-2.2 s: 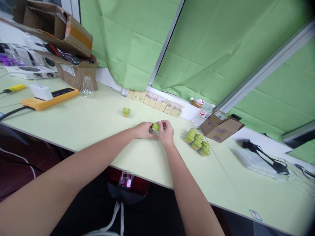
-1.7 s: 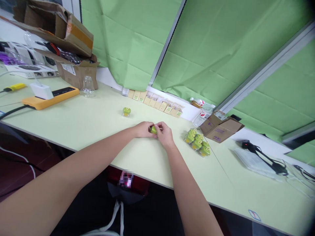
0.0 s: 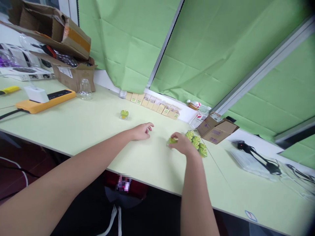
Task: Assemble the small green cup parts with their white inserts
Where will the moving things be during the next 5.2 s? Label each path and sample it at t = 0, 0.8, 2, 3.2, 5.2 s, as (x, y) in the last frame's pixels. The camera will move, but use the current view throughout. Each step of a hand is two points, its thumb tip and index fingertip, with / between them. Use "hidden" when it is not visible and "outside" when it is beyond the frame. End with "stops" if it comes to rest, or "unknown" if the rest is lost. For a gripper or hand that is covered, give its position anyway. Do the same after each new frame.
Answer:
green cup in clear case: (172, 142) (203, 153) (200, 151) stops
small green cup part: (125, 113) (125, 113) (125, 113) (160, 127) hidden
clear case with yellow label: (124, 117) (124, 117) (124, 117) (141, 122) (138, 120)
left hand: (148, 137)/(154, 128) (148, 137)/(154, 129) (151, 129)/(154, 125) (145, 126)/(144, 117) (149, 129)/(159, 125)
right hand: (171, 145)/(172, 139) (197, 156)/(207, 147) (223, 144)/(217, 142) (161, 121)/(162, 123) unknown

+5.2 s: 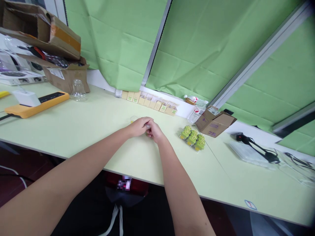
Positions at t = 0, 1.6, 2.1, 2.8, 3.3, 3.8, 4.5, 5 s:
small green cup part: hidden (146, 122) (145, 122) (146, 124) (146, 125) (147, 124) (146, 118) (146, 115)
left hand: (146, 127)/(156, 123) (149, 127)/(153, 120) (150, 125)/(151, 120) (151, 128)/(149, 125) (151, 130)/(147, 128) (152, 128)/(149, 127) (153, 121)/(148, 120) (150, 117)/(150, 115)

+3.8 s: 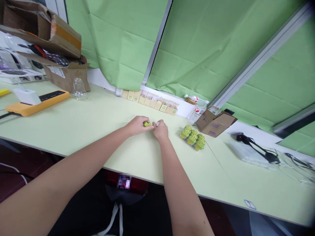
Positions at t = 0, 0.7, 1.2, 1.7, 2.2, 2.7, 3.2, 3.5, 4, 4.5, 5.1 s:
small green cup part: (147, 123) (147, 117) (146, 114) (150, 116) (149, 118) (149, 119) (150, 118) (150, 118) (150, 120) (150, 119) (148, 123)
left hand: (153, 128)/(149, 126) (153, 120)/(148, 119) (150, 116)/(150, 114) (149, 118)/(151, 116) (150, 119)/(150, 117) (151, 121)/(150, 118) (151, 120)/(151, 117) (152, 120)/(151, 117) (151, 121)/(151, 118) (151, 120)/(152, 120) (147, 121)/(149, 122)
right hand: (153, 123)/(157, 123) (153, 121)/(154, 118) (151, 114)/(150, 114) (153, 115)/(155, 115) (151, 117)/(153, 117) (150, 118)/(152, 117) (151, 118)/(151, 118) (152, 118)/(152, 119) (152, 118)/(152, 120) (152, 116)/(152, 118) (147, 118)/(149, 120)

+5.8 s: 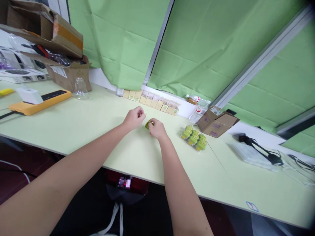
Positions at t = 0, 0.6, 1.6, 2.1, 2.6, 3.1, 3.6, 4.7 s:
left hand: (144, 115)/(143, 115) (149, 117)/(149, 114) (141, 120)/(142, 124) (149, 120)/(145, 116) (147, 120)/(141, 124) (146, 117)/(147, 117) (146, 117)/(147, 114) (147, 118)/(148, 115)
right hand: (150, 124)/(148, 124) (151, 117)/(149, 118) (156, 119)/(152, 115) (154, 119)/(155, 118) (156, 118)/(156, 117) (146, 126)/(142, 126) (155, 120)/(151, 119) (150, 117)/(151, 119)

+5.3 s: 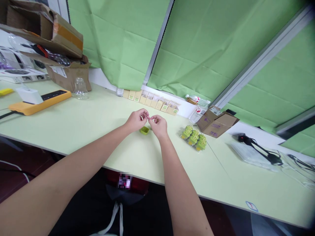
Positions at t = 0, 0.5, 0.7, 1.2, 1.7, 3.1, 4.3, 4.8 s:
small green cup part: (145, 130) (145, 130) (145, 130) (145, 130) (145, 130) (146, 131) (149, 128) (151, 128)
left hand: (146, 119)/(148, 117) (148, 118)/(148, 116) (148, 119)/(149, 117) (148, 120)/(150, 118) (148, 120)/(150, 118) (147, 131)/(145, 131) (147, 127)/(151, 128) (147, 127)/(150, 128)
right hand: (150, 119)/(150, 121) (150, 118)/(151, 120) (151, 119)/(151, 120) (151, 119)/(152, 120) (151, 119)/(152, 120) (158, 117)/(156, 117) unknown

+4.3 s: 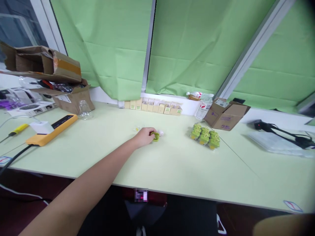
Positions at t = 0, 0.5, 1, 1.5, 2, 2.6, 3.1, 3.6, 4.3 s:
small green cup part: (156, 136) (157, 136) (154, 134) (152, 132) (154, 125) (155, 125) (157, 124) (158, 123) (159, 122)
left hand: (154, 134)/(158, 135) (154, 134)/(157, 135) (154, 132)/(156, 132) (156, 127)/(155, 129) (160, 128)/(160, 125) (160, 127)/(161, 124) (160, 125)/(162, 128) (161, 125)/(158, 126) (161, 125)/(159, 125)

